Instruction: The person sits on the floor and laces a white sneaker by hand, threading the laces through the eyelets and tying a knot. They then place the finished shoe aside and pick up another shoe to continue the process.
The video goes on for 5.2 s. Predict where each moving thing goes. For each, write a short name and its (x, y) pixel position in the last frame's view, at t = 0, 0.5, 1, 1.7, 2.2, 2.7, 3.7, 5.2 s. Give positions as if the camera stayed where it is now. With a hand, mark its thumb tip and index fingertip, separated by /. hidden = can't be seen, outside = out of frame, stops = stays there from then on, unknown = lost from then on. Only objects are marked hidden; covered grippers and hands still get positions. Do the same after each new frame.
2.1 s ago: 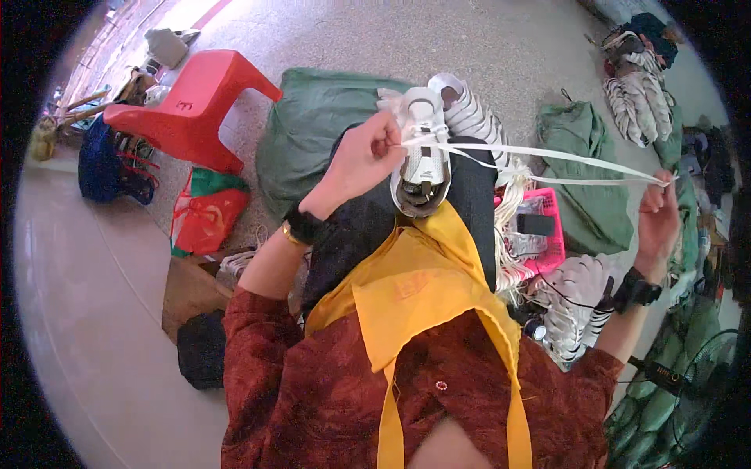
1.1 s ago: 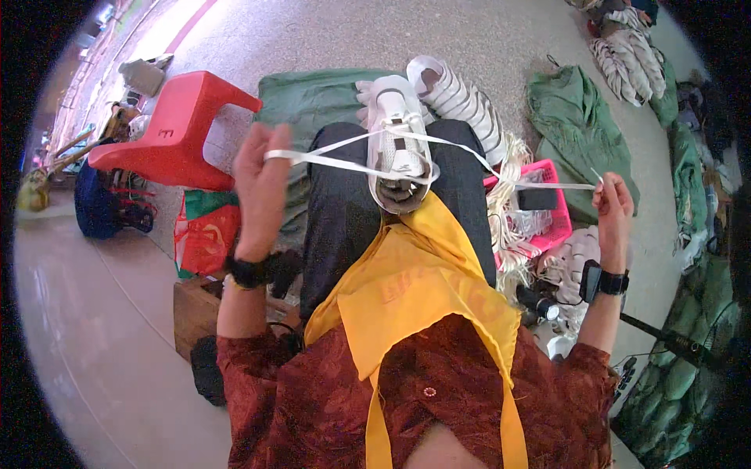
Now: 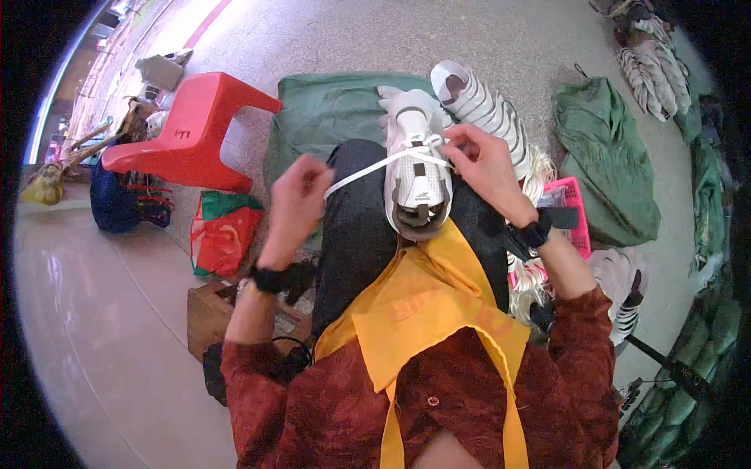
left hand: (328, 173)/(322, 177) (397, 144)/(389, 145) (398, 148)/(396, 144) (402, 145)/(400, 149) (400, 144)/(396, 149) (406, 150)/(400, 145) (400, 164)/(390, 159) (388, 163)/(383, 159)
right hand: (444, 151)/(447, 137) (441, 171)/(447, 159) (438, 147)/(440, 141) (437, 145)/(437, 139) (439, 168)/(448, 159) (443, 162)/(449, 159) (461, 177)/(467, 176) (448, 169)/(447, 163)

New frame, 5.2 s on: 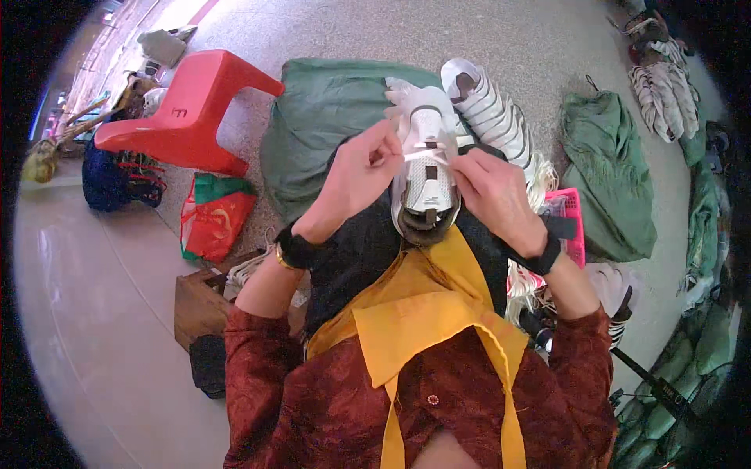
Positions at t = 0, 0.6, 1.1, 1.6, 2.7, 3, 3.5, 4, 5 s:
left hand: (397, 161)/(392, 157) (389, 160)/(384, 159) (301, 182)/(295, 181) (177, 214)/(176, 214) (190, 194)/(187, 195) (351, 210)/(346, 213) (385, 160)/(382, 159) (387, 157)/(383, 156) (403, 153)/(397, 155)
right hand: (459, 173)/(459, 168) (477, 167)/(478, 161) (573, 205)/(573, 199) (609, 236)/(609, 231) (597, 216)/(593, 217) (484, 209)/(482, 201) (462, 150)/(461, 151) (454, 153)/(460, 158) (454, 155)/(459, 152)

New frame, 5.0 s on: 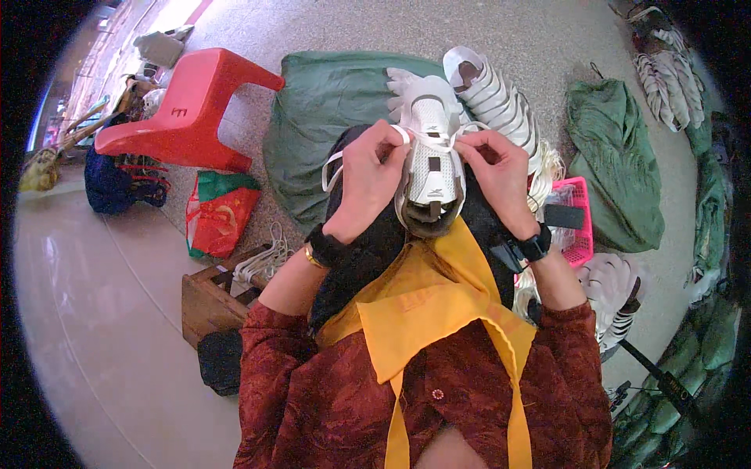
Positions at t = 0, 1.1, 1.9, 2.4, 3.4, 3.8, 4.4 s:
white shoelace: (432, 143) (431, 139) (418, 140) (419, 142) (443, 154) (433, 150) (431, 147)
left hand: (405, 144)/(399, 147) (406, 141)/(400, 141) (411, 153)/(403, 144) (404, 150)/(401, 140) (403, 145)/(398, 150) (224, 172)/(227, 176) (409, 146)/(400, 143)
right hand: (458, 145)/(463, 142) (460, 162)/(459, 154) (424, 153)/(428, 148) (429, 151)/(434, 148) (569, 159)/(564, 172) (637, 233)/(635, 242) (460, 158)/(465, 150)

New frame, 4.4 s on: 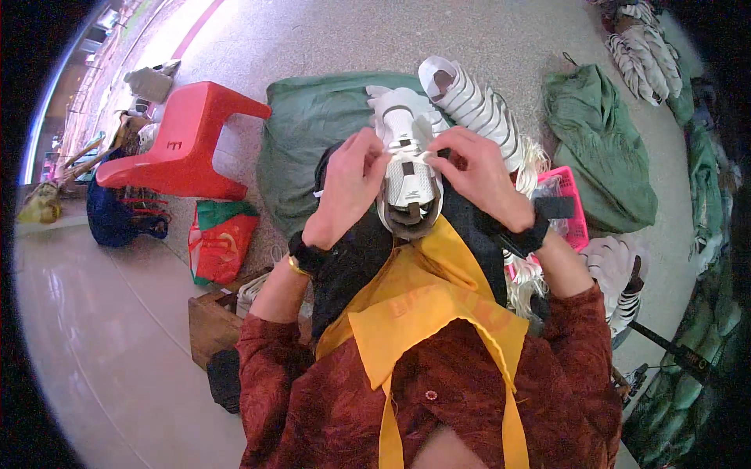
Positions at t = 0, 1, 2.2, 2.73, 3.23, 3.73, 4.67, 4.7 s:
left hand: (386, 155)/(377, 154) (387, 161)/(384, 154) (391, 165)/(381, 162) (359, 181)/(351, 176) (352, 195)/(343, 187) (359, 190)/(348, 187) (358, 175)/(348, 175) (359, 175)/(350, 174)
right hand: (433, 160)/(438, 152) (441, 168)/(451, 165) (434, 152)/(434, 149) (434, 155)/(432, 145) (420, 150)/(424, 148) (434, 172)/(442, 172) (431, 171)/(437, 165) (432, 170)/(437, 165)

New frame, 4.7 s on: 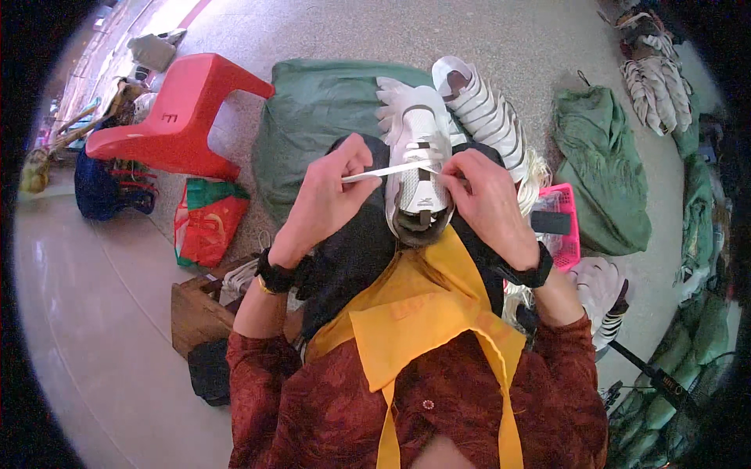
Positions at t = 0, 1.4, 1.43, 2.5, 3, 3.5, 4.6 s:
left hand: (369, 174)/(360, 172) (303, 182)/(296, 181) (297, 183)/(290, 182) (270, 224)/(261, 218) (257, 220)/(248, 217) (220, 215)/(211, 218) (197, 214)/(193, 213)
right hand: (446, 178)/(452, 173) (560, 198)/(561, 192) (563, 199)/(563, 192) (576, 207)/(577, 204) (577, 206)/(579, 203) (593, 207)/(593, 203) (590, 230)/(589, 230)

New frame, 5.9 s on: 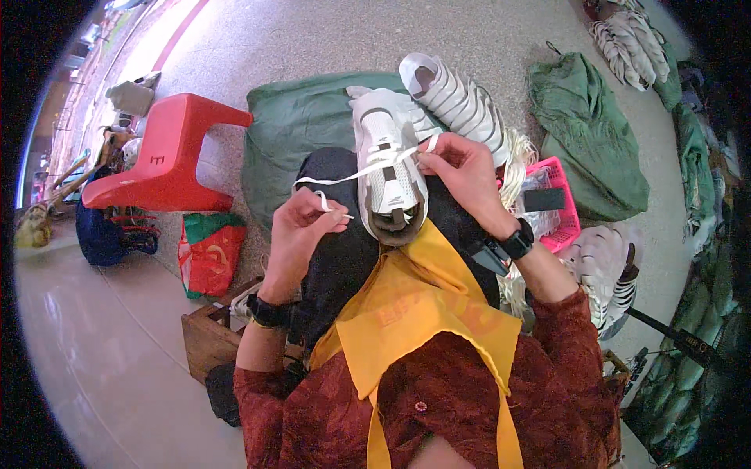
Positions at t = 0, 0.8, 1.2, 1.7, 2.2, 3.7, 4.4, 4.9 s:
left hand: (337, 211)/(327, 210) (357, 177)/(347, 178) (360, 169)/(348, 172) (363, 168)/(349, 174) (365, 169)/(350, 175) (363, 175)/(359, 167) (371, 168)/(363, 163) (376, 170)/(373, 173)
right hand: (424, 157)/(424, 155) (421, 159)/(429, 163) (423, 158)/(432, 163) (419, 159)/(430, 164) (416, 164)/(421, 153) (388, 174)/(387, 164) (514, 173)/(513, 166) (506, 149)/(495, 162)

